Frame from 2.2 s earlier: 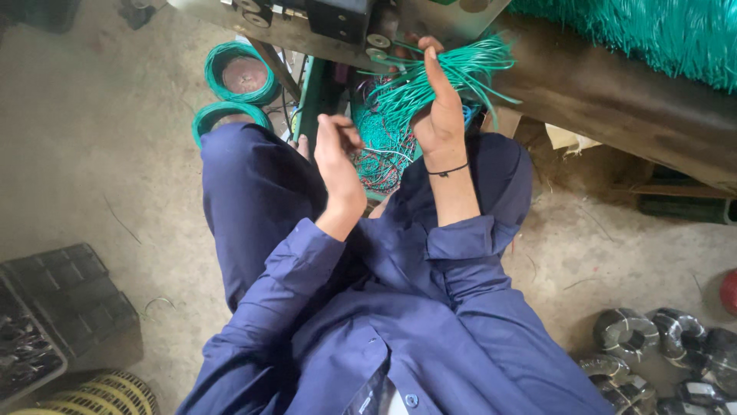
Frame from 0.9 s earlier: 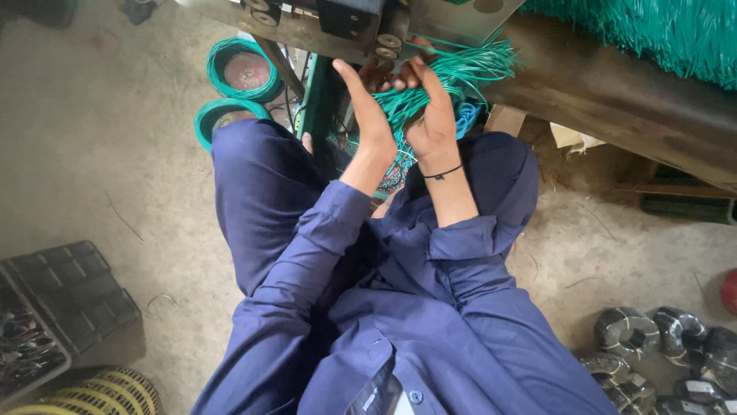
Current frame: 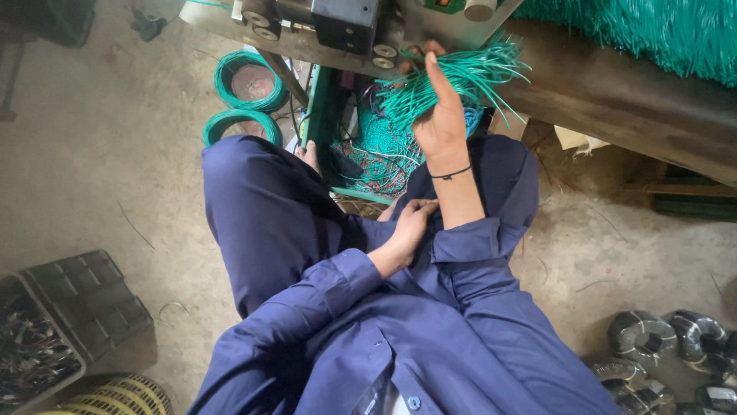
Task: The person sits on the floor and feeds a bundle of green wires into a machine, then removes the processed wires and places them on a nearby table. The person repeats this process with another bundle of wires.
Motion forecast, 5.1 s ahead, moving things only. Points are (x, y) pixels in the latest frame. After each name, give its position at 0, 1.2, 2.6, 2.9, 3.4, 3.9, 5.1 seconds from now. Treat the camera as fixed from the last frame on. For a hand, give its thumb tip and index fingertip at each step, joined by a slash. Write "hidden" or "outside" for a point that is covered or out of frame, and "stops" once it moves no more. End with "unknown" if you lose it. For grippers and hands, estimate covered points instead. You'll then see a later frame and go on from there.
right hand: (432, 60)/(429, 48) (425, 64)/(420, 55) (438, 64)/(434, 54) (430, 64)/(425, 63) (430, 63)/(425, 58) (429, 65)/(422, 57) (442, 68)/(436, 56)

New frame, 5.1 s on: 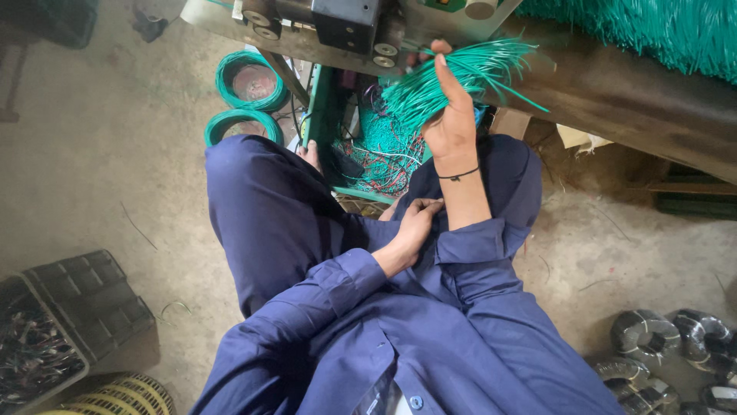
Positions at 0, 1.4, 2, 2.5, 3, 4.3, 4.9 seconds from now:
right hand: (444, 67)/(438, 54) (431, 63)/(429, 38) (431, 63)/(429, 32) (424, 67)/(423, 43) (425, 67)/(422, 44) (439, 63)/(435, 51) (436, 62)/(434, 48)

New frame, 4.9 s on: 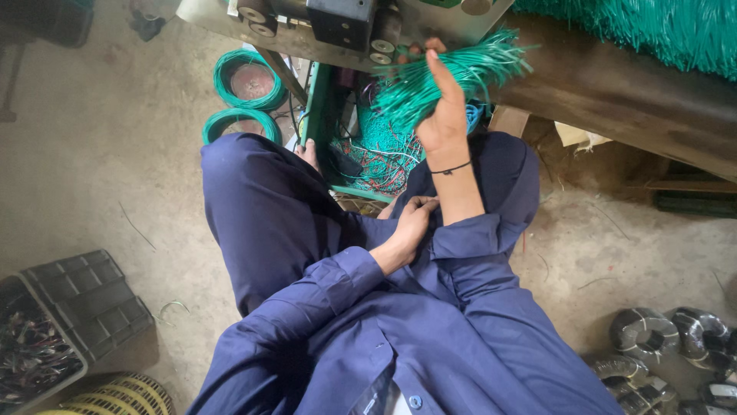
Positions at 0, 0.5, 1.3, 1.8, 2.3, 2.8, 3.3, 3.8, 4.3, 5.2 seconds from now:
left hand: (435, 200)/(437, 202) (435, 200)/(437, 202) (435, 201)/(438, 202) (435, 201)/(437, 202) (433, 201)/(436, 202) (401, 149)/(388, 136) (416, 117)/(415, 103) (403, 124)/(397, 117) (350, 113)/(352, 106) (305, 93)/(346, 85)
right hand: (433, 59)/(431, 45) (435, 59)/(430, 47) (430, 59)/(426, 57) (427, 59)/(423, 53) (425, 60)/(420, 46) (420, 55)/(414, 55) (423, 56)/(415, 54) (424, 54)/(419, 48) (427, 59)/(423, 45) (442, 61)/(441, 51)

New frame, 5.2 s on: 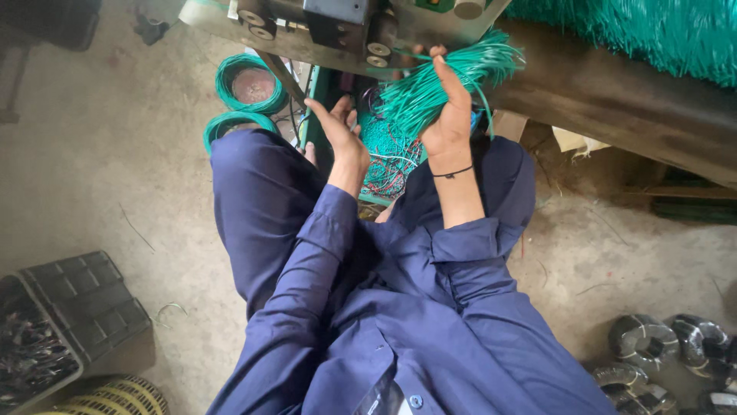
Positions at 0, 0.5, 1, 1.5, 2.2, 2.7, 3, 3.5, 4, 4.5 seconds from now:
left hand: (305, 98)/(345, 90) (319, 94)/(355, 86) (326, 89)/(361, 72) (407, 189)/(416, 196) (435, 206)/(433, 209) stops
right hand: (439, 66)/(438, 57) (436, 63)/(430, 54) (432, 68)/(429, 56) (433, 70)/(430, 59) (432, 64)/(429, 56) (435, 61)/(429, 51) (440, 66)/(432, 42) (435, 65)/(430, 45) (432, 67)/(429, 40) (427, 63)/(423, 67)

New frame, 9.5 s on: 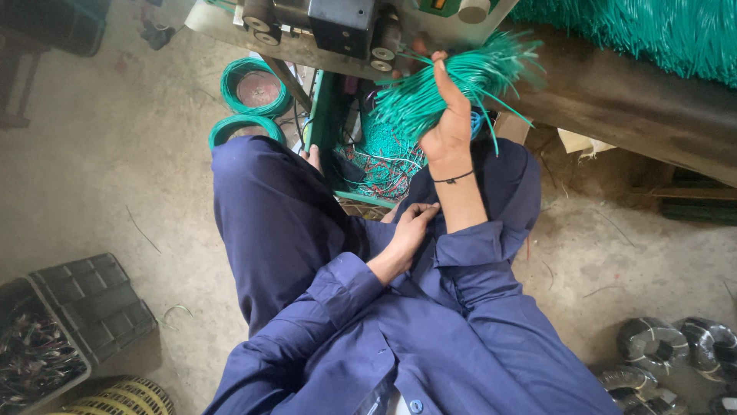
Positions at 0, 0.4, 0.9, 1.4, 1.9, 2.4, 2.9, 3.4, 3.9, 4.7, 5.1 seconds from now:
bundle of cut green wires: (449, 88) (448, 85) (443, 79) (437, 82) (438, 83) (436, 85) (436, 85) (437, 83) (439, 82) (437, 97) (421, 121)
single green wire: hidden hidden hidden hidden hidden hidden hidden hidden (371, 109) (472, 200) (395, 118)
left hand: (436, 207)/(435, 211) (433, 203)/(432, 208) (333, 136)/(369, 143) (334, 82)/(365, 65) (334, 78)/(354, 71) (344, 78)/(357, 71) (370, 125)/(363, 110) (378, 124)/(374, 112) (347, 129)/(342, 125) (393, 167)/(391, 165) (371, 162)/(368, 155)
right hand: (440, 71)/(437, 62) (445, 65)/(433, 69) (435, 59)/(427, 50) (423, 67)/(417, 54) (421, 69)/(418, 47) (418, 64)/(418, 58) (417, 62)/(410, 66) (422, 61)/(416, 64) (427, 65)/(427, 42) (407, 94)/(401, 79) (392, 128)/(377, 109)

